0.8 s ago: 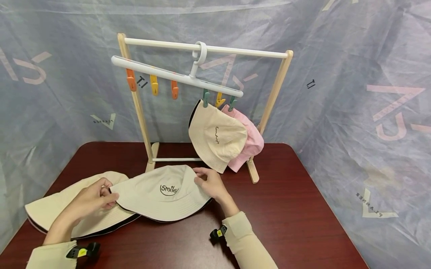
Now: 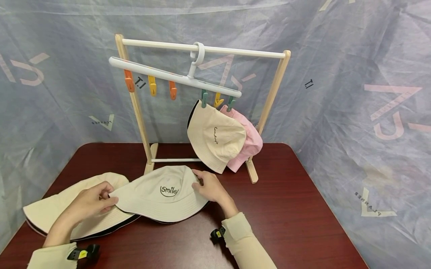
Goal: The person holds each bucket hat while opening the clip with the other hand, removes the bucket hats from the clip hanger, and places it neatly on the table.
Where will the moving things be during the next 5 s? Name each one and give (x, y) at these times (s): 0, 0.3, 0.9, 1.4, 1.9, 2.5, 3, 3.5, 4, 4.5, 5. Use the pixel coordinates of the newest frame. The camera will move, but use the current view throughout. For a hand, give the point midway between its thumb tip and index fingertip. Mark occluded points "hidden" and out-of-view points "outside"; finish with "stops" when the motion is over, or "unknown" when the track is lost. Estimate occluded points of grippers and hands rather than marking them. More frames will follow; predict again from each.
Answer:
left hand: (116, 198) (120, 195) (123, 194) (123, 196) (122, 195) (122, 197) (121, 194) (121, 188) (126, 177) (137, 165) (150, 154)
right hand: (193, 176) (193, 175) (193, 175) (192, 178) (192, 179) (192, 179) (195, 178) (199, 171) (204, 165) (211, 155) (217, 143)

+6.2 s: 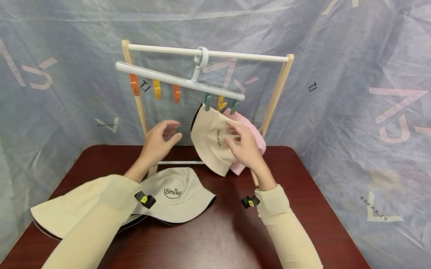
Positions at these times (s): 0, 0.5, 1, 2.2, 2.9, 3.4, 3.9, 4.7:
left hand: (180, 129) (189, 122) (196, 118) stops
right hand: (226, 130) (227, 123) (228, 120) (224, 115) (217, 105) (214, 103) (210, 102) (207, 98)

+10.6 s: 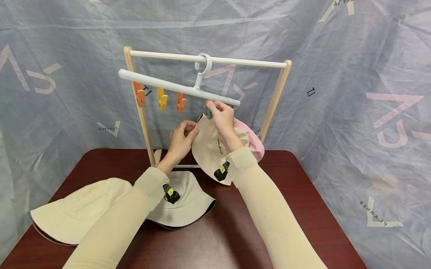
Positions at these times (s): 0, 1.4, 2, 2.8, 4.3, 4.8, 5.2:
left hand: (198, 127) (196, 133) (196, 135) (194, 137) stops

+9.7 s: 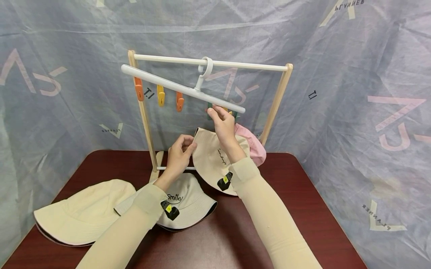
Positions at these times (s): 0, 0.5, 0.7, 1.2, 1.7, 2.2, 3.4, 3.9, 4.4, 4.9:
right hand: (211, 107) (211, 107) (211, 106) (213, 106) (215, 110) (221, 112) (252, 134) (257, 145) (256, 154) (252, 161)

